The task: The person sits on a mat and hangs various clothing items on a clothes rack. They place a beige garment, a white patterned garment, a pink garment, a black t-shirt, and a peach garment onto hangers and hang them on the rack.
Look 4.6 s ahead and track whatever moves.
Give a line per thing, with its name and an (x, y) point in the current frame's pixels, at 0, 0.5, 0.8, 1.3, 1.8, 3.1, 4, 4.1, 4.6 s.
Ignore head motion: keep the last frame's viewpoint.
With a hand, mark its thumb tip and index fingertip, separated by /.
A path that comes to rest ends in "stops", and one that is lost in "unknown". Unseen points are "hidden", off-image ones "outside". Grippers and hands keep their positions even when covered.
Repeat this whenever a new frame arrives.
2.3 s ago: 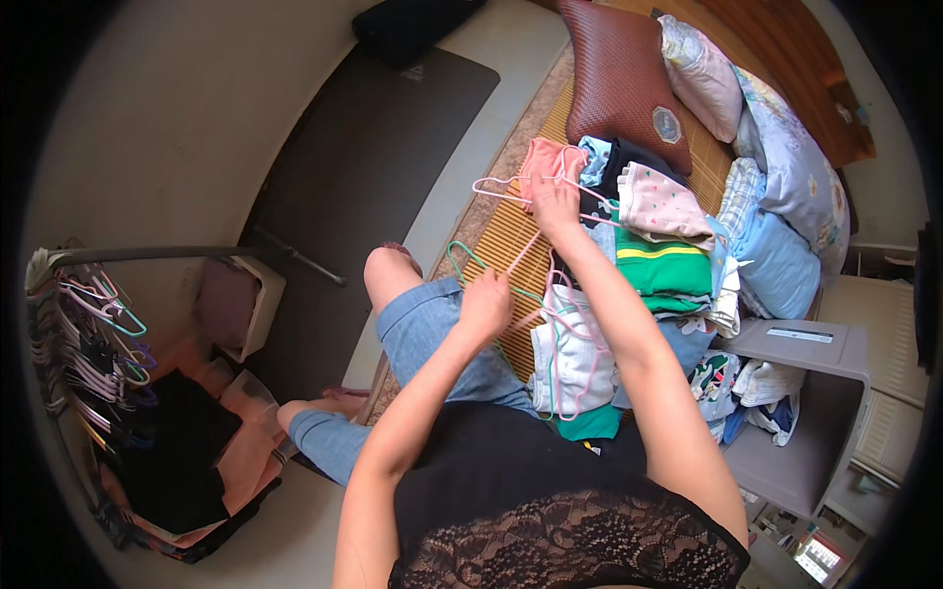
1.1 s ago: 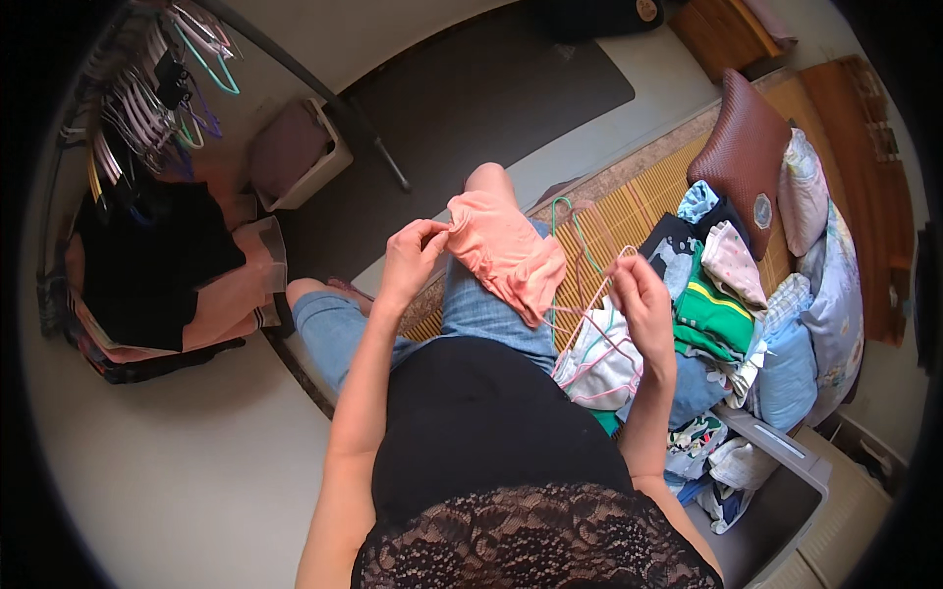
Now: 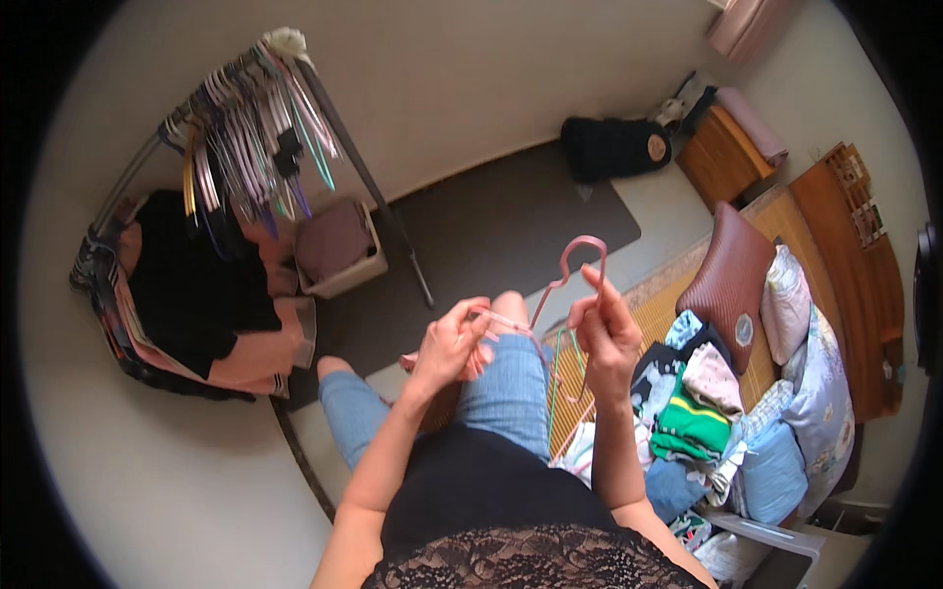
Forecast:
peach underwear: (469, 358) (458, 337) (417, 339) (444, 353) (435, 344) (486, 376) (493, 367) stops
pink plastic hanger: (542, 302) (546, 256) (566, 337) (466, 334) (425, 308) (597, 401) (591, 371) (605, 372) (556, 357)
left hand: (483, 312)/(482, 312) (461, 294)/(460, 314) (499, 335)/(497, 345) (474, 323)/(472, 302) (348, 341)/(350, 336) (427, 395)/(426, 387) (442, 387)/(435, 379) (443, 390)/(433, 380) (469, 393)/(468, 378)
right hand: (587, 309)/(588, 269) (589, 317)/(667, 294) (510, 341)/(495, 307) (470, 362)/(464, 338) (443, 306)/(437, 304) (566, 399)/(550, 388) (562, 387)/(566, 378) (567, 382)/(569, 372) (552, 405)/(555, 406)

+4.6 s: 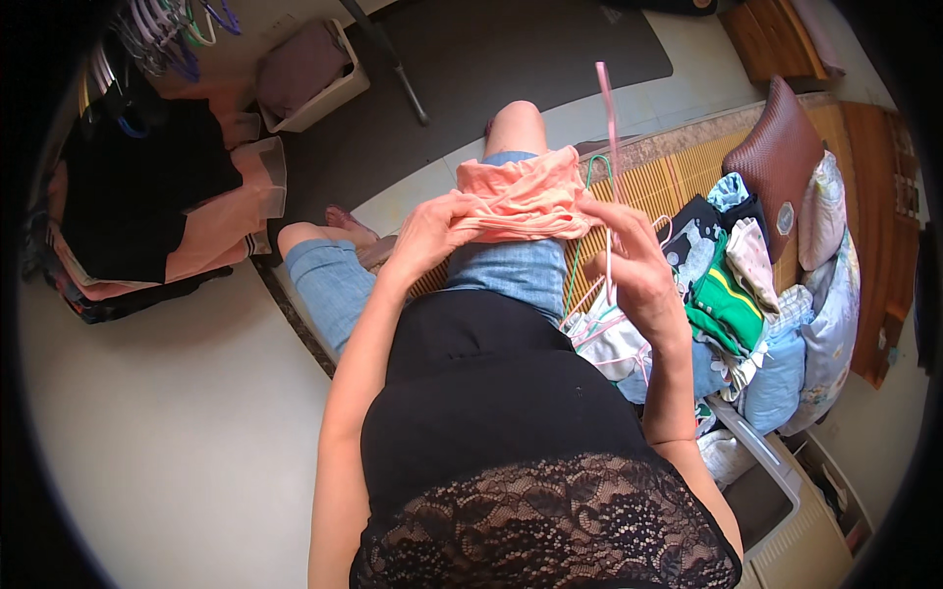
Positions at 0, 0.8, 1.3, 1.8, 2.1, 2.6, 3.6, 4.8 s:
peach underwear: (520, 199) (524, 198) (522, 193) (524, 185) (533, 183) (514, 182) (342, 151) (301, 137)
pink plastic hanger: (611, 199) (593, 227) (570, 232) (530, 212) (515, 204) (480, 186) (259, 142) (210, 111)
left hand: (478, 233)/(477, 212) (465, 234)/(472, 208) (472, 230)/(475, 208) (480, 232)/(480, 206) (490, 223)/(487, 199) (440, 203)/(438, 190) (216, 202)/(213, 189) (182, 207)/(177, 181)
right hand: (600, 266)/(604, 268) (614, 229)/(607, 226) (592, 234)/(584, 229) (543, 227)/(539, 215) (536, 214)/(536, 187) (552, 204)/(548, 182) (465, 85)/(472, 53) (318, 35)/(291, 34)

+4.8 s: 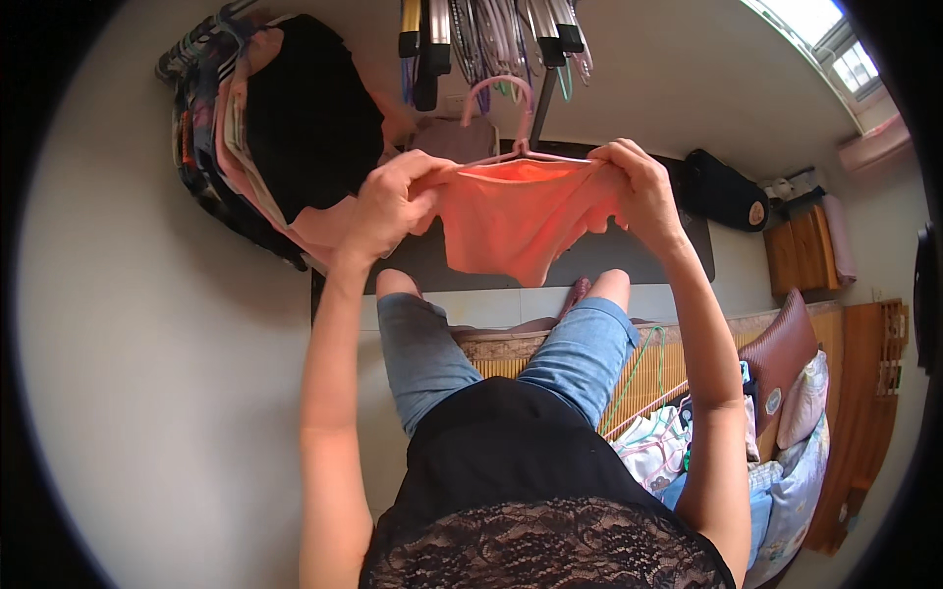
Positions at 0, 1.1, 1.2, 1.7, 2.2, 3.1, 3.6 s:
peach underwear: (519, 214) (411, 177) (399, 152) (340, 62) (304, 69) (318, 87) (318, 87)
pink plastic hanger: (520, 155) (384, 80) (365, 54) (306, 7) (269, 33) hidden hidden
left hand: (435, 188)/(447, 168) (346, 110)/(329, 89) (349, 106)/(342, 92) (318, 64)/(314, 51) (272, 94)/(260, 81) (549, 261)/(559, 242) (633, 384)/(640, 386)
right hand: (607, 174)/(596, 161) (417, 137)/(417, 142) (377, 100)/(378, 104) (315, 37)/(325, 37) (265, 77)/(279, 59) (551, 255)/(559, 234) (616, 437)/(632, 429)

